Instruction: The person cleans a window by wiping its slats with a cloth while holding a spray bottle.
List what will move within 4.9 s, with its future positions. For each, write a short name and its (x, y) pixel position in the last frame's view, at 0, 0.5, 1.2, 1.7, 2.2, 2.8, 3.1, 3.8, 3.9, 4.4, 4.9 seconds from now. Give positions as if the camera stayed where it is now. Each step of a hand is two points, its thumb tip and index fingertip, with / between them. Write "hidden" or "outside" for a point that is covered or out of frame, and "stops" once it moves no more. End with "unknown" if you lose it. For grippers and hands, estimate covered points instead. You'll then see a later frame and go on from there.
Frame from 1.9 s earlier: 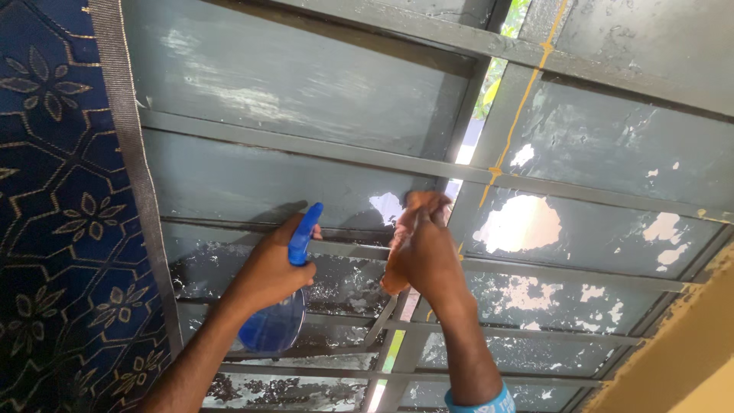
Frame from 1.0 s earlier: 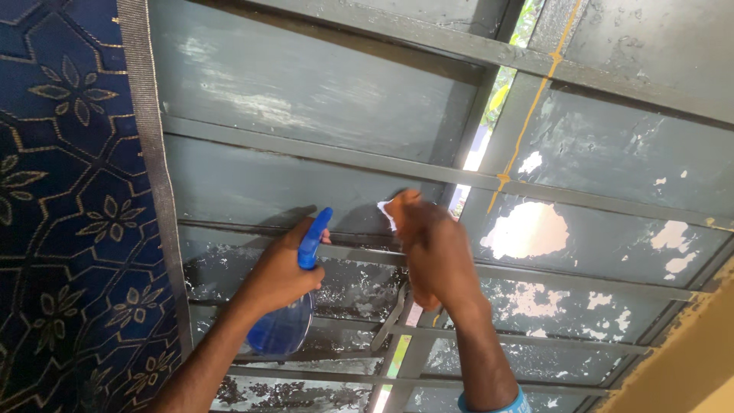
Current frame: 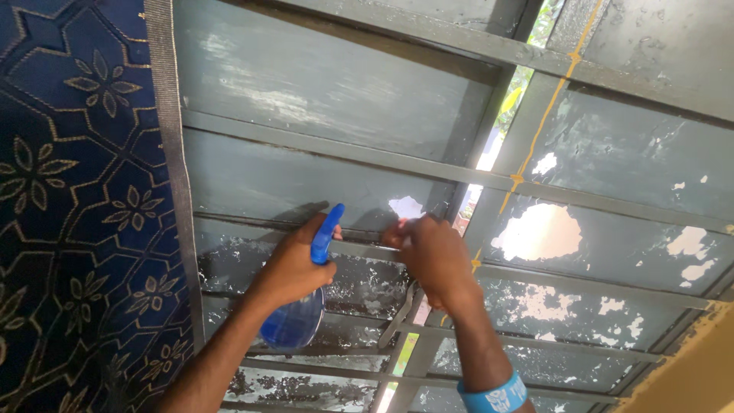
blue spray bottle: (299, 296) (302, 295) (302, 295) (304, 294) (301, 295) (301, 295) (303, 292) (244, 285) (228, 288) (192, 304) (165, 301)
orange cloth: (406, 242) (383, 234) (379, 235) (410, 226) (417, 223) (410, 239) (374, 227) (362, 224) stops
navy curtain with gold floral pattern: (94, 209) (94, 209) (94, 209) (94, 209) (94, 209) (94, 209) (94, 209) (94, 209) (57, 232) outside outside
left hand: (330, 265)/(339, 230) (331, 265)/(340, 231) (332, 263)/(340, 227) (332, 265)/(339, 230) (332, 266)/(339, 231) (331, 265)/(337, 228) (333, 262)/(341, 224) (276, 256)/(286, 207) (261, 261)/(275, 221) (232, 275)/(256, 243) (206, 270)/(227, 237)
right hand: (407, 238)/(395, 234) (390, 234)/(372, 226) (386, 220)/(368, 206) (417, 210)/(413, 186) (425, 211)/(423, 205) (405, 222)/(405, 203) (373, 228)/(373, 222) (368, 229)/(366, 229) stops

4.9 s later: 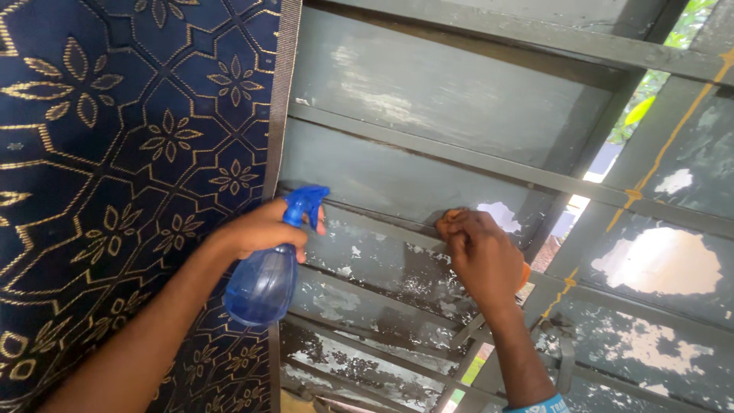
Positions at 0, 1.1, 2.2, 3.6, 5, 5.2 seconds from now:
blue spray bottle: (270, 266) (255, 255) stops
orange cloth: (450, 223) (450, 226) (447, 227) (434, 257) (454, 225) (441, 229)
navy curtain with gold floral pattern: (140, 193) (110, 190) (133, 183) (111, 181) (116, 169) (108, 172)
left hand: (304, 246)/(323, 221) (283, 227)/(296, 197) (286, 231)/(309, 203) (284, 236)/(309, 203) stops
right hand: (459, 228)/(455, 227) (461, 233)/(456, 228) (457, 234)/(453, 232) (419, 234)/(398, 218) (454, 202)/(450, 185) (438, 211)/(432, 195)

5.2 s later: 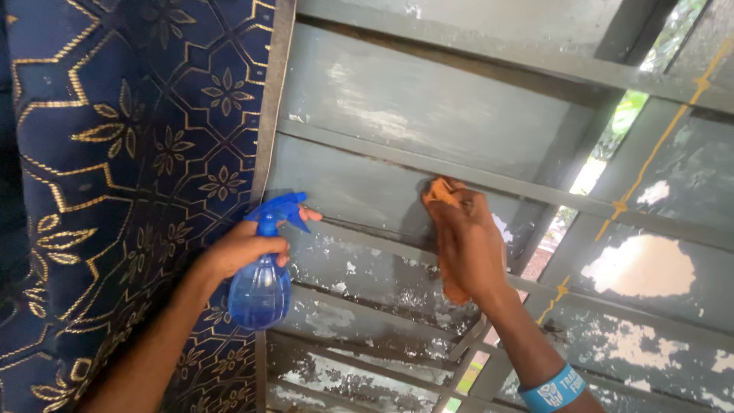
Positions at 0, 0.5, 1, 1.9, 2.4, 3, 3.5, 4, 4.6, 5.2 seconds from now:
blue spray bottle: (262, 272) (261, 272) (262, 272) (262, 272) (261, 271) (262, 271) (262, 271) (259, 269) (249, 268) (245, 270)
orange cloth: (445, 239) (415, 233) (399, 234) (451, 241) (466, 275) (436, 271) (477, 280) (420, 268) (417, 268) (389, 259)
navy curtain with gold floral pattern: (133, 197) (112, 206) (104, 206) (108, 203) (123, 199) (123, 193) (118, 201) (117, 209) (98, 211) (91, 213)
left hand: (285, 250)/(307, 210) (283, 250)/(308, 206) (284, 253)/(310, 218) (283, 250)/(306, 207) (284, 249)/(305, 213) (284, 250)/(305, 215) (283, 251)/(304, 214) (282, 246)/(304, 204) (273, 244)/(293, 204) (269, 246)/(289, 213)
right hand: (441, 221)/(435, 205) (410, 219)/(401, 193) (396, 210)/(389, 164) (460, 216)/(432, 189) (456, 250)/(433, 239) (409, 244)/(388, 232) (450, 248)/(433, 240) (390, 236)/(375, 231) (401, 238)/(382, 232) (372, 230)/(360, 207)

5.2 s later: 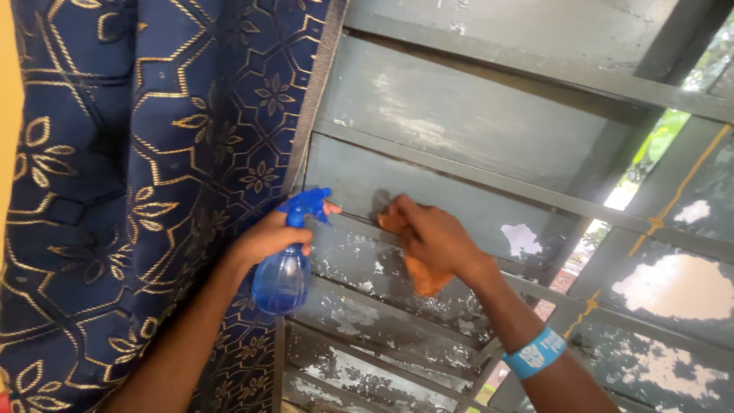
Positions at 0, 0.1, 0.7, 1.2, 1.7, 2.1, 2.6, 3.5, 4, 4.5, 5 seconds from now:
blue spray bottle: (284, 262) (286, 261) (283, 264) (283, 263) (284, 263) (286, 263) (285, 265) (285, 263) (295, 257) (301, 248) (284, 267)
orange cloth: (420, 262) (422, 263) (432, 259) (395, 253) (386, 251) (378, 245) (391, 252) (430, 257) stops
navy curtain with gold floral pattern: (161, 197) (167, 199) (173, 200) (168, 199) (168, 198) (170, 196) (170, 198) (166, 191) (171, 192) (179, 193) (164, 189)
left hand: (308, 241)/(328, 212) (309, 241)/(330, 202) (307, 241)/(329, 199) (306, 241)/(328, 205) (309, 240)/(329, 200) (313, 240)/(332, 210) (306, 245)/(328, 207) (306, 241)/(325, 208) (318, 227)/(326, 195) (324, 217)/(333, 194) (305, 241)/(322, 201)
right hand: (406, 233)/(396, 211) (404, 232)/(389, 215) (405, 233)/(386, 229) (374, 229)/(353, 211) (371, 227)/(347, 210) (365, 223)/(340, 214) (379, 228)/(364, 217) (405, 226)/(399, 219) (410, 228)/(398, 219) stops

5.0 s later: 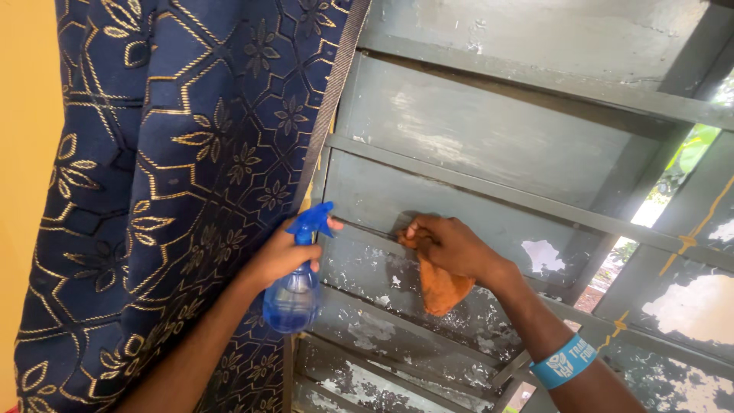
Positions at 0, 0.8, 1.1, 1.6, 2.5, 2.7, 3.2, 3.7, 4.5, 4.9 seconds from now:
orange cloth: (439, 278) (372, 225) (379, 247) (374, 243) (373, 237) (373, 232) (373, 238) (364, 222) (352, 213) (352, 226)
right hand: (422, 247)/(412, 234) (377, 209)/(357, 176) (379, 232)/(365, 218) (369, 222)/(342, 191) (376, 224)/(347, 191) (374, 218)/(352, 189) (372, 227)/(347, 198) (367, 211)/(346, 185) (354, 196)/(336, 166) (345, 210)/(330, 181)

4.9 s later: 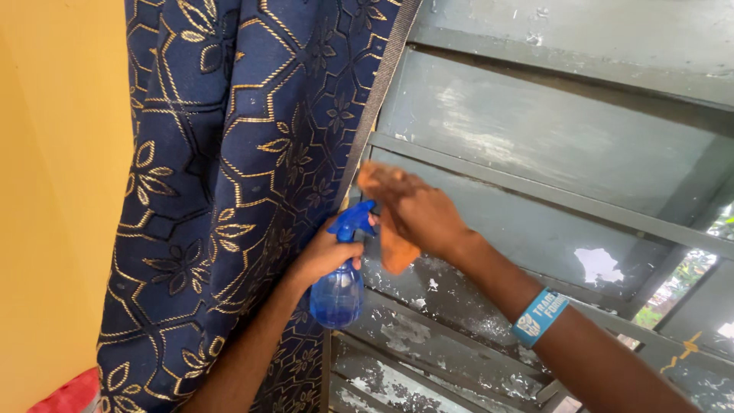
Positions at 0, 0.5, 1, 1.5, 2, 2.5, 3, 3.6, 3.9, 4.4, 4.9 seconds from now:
orange cloth: (393, 229) (395, 223) (398, 225) (406, 235) (410, 247) (409, 249) (402, 234) (407, 235) (412, 239) (414, 243) (420, 254)
left hand: (363, 250)/(374, 221) (362, 251)/(377, 226) (361, 253)/(376, 225) (363, 254)/(377, 227) (362, 254)/(374, 228) (360, 254)/(375, 233) (363, 261)/(379, 246) (362, 263)/(380, 244) stops
right hand: (386, 212)/(371, 183) (395, 206)/(378, 174) (405, 213)/(388, 180) (411, 223)/(386, 187) (401, 223)/(380, 208) (397, 230)/(375, 214) (396, 219)/(370, 193) (411, 222)/(391, 195) (413, 219)/(391, 193) (415, 231)/(394, 207) (412, 235)/(389, 222)

